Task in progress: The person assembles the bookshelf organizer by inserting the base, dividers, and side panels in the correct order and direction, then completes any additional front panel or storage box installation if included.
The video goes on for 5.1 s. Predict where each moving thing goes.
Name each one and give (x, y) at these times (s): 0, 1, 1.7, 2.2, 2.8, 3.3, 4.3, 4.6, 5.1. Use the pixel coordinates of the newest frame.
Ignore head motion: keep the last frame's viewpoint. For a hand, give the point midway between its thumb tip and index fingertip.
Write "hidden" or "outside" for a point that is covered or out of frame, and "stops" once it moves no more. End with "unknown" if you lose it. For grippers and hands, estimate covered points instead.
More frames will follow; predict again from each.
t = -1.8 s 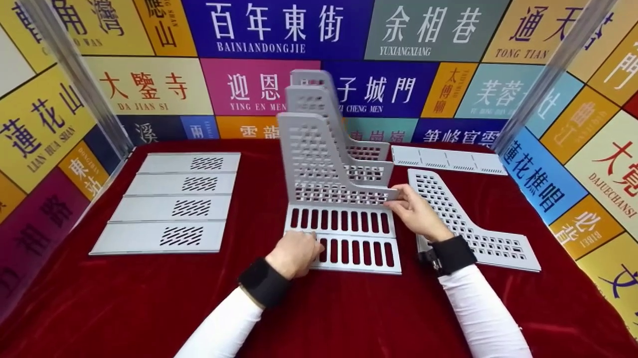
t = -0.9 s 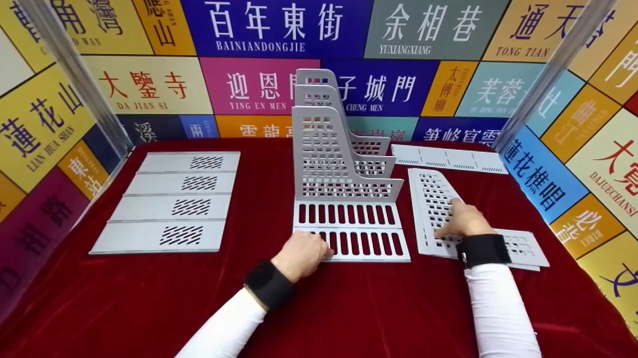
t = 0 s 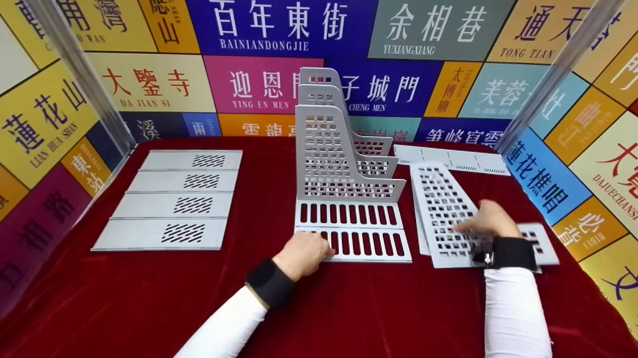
grey perforated L-shaped divider: (456, 219) (456, 196) (390, 192) (377, 192) (334, 192) stops
grey perforated L-shaped side panel: (423, 242) (423, 242) (423, 242) (423, 242) (423, 242) (423, 242) (454, 212) (457, 215) (456, 220)
right hand: (469, 211) (464, 191) (406, 196) (441, 208) (408, 213) unknown

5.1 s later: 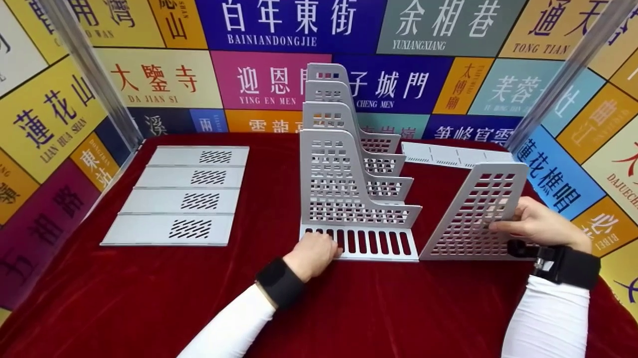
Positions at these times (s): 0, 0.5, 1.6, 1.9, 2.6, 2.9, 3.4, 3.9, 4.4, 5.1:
grey organizer base with upright dividers: (368, 182) (368, 182) (368, 182) (368, 182) (368, 182) (368, 182) (368, 182) (365, 157) (367, 156) (367, 181)
grey perforated L-shaped divider: (341, 190) (341, 190) (341, 190) (341, 190) (341, 190) (341, 190) (341, 190) (327, 180) (323, 180) (370, 209)
grey perforated L-shaped side panel: (480, 223) (486, 225) (476, 219) (475, 218) (456, 216) (447, 215) (383, 224) (376, 227) (380, 226) (348, 224)
left hand: (340, 249) (340, 249) (340, 249) (340, 249) (339, 249) (336, 249) (332, 252) (326, 245) (301, 241) (302, 247)

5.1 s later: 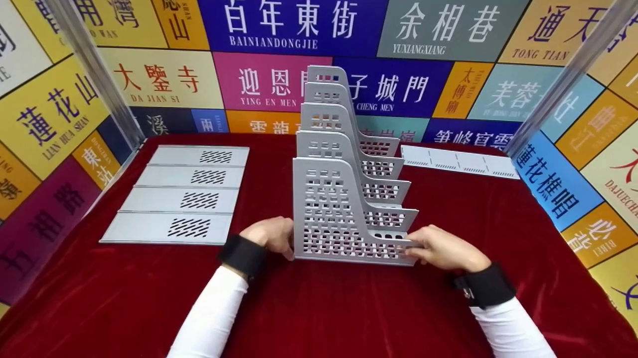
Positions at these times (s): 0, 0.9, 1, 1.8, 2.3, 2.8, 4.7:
grey organizer base with upright dividers: (365, 183) (363, 183) (364, 184) (355, 182) (350, 175) (362, 172) (417, 176)
grey perforated L-shaped divider: (367, 211) (367, 211) (367, 211) (361, 208) (333, 196) (342, 201) (416, 207)
grey perforated L-shaped side panel: (337, 224) (337, 227) (337, 227) (332, 227) (318, 228) (342, 246) (426, 246)
left hand: (299, 248) (311, 202) (311, 203) unknown
right hand: (411, 252) (419, 224) (417, 224) (414, 216) (412, 212) (448, 190) unknown

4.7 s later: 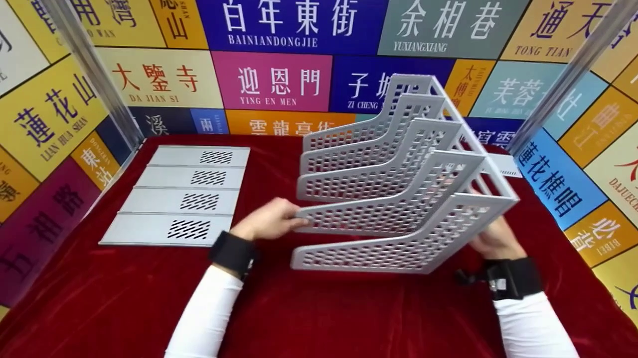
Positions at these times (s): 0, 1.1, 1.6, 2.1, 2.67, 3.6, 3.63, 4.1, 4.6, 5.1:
grey organizer base with upright dividers: (419, 175) (446, 177) hidden hidden (460, 180) (460, 181) (461, 180) (462, 181) (461, 180) (474, 175)
grey perforated L-shaped divider: (419, 207) (451, 208) hidden hidden (467, 211) (467, 212) (468, 212) (468, 212) (467, 211) (482, 206)
grey perforated L-shaped side panel: (429, 247) (462, 245) hidden hidden (478, 247) (478, 248) (479, 247) (479, 248) (479, 248) (493, 246)
large grey four-section vented panel: (184, 190) (184, 190) (184, 190) (184, 190) (184, 190) (184, 189) (185, 189) (207, 184) (231, 179) (254, 174)
left hand: (309, 222) (279, 193) (173, 208) (154, 211) (127, 220) (121, 234) (120, 234) unknown

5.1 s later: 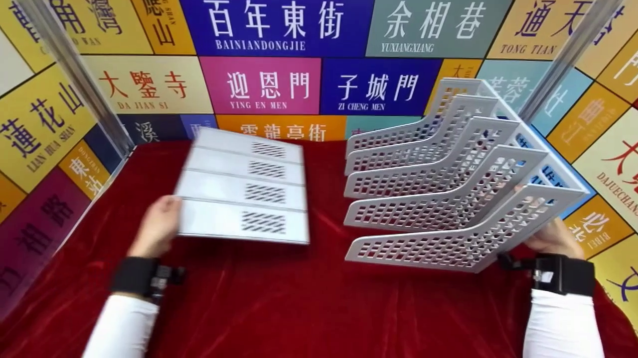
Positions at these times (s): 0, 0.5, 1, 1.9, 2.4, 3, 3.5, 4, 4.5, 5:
grey organizer base with upright dividers: (465, 174) (485, 175) (481, 179) stops
grey perforated L-shaped divider: (473, 205) (496, 209) (492, 210) stops
grey perforated L-shaped side panel: (484, 244) (506, 248) (505, 249) (505, 248) (504, 248) (531, 229) (502, 247) (499, 246) (496, 246) (503, 230)
large grey four-section vented panel: (245, 180) (315, 199) (320, 211) stops
left hand: (189, 195) (269, 217) (284, 233) (299, 250) (305, 249) (313, 261) (305, 265) (304, 266) (308, 263) (309, 262)
right hand: (515, 189) (535, 189) (534, 184) (534, 191) (546, 183) (450, 224) (413, 246) (411, 246) (409, 246) (392, 215)

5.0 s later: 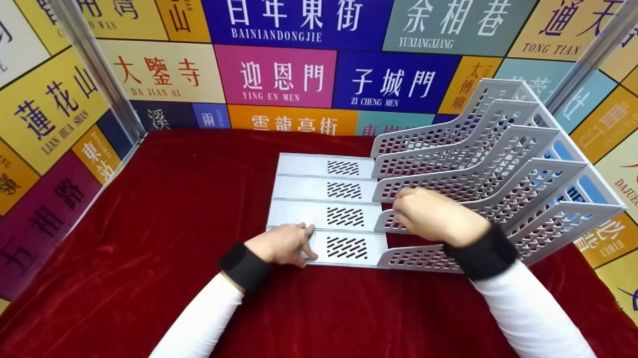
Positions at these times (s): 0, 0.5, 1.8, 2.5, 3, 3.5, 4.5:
grey perforated L-shaped divider: (505, 212) (505, 212) (513, 200) stops
right hand: (404, 214) (412, 217) (402, 175) (419, 170) (410, 171) (416, 146) (420, 149)

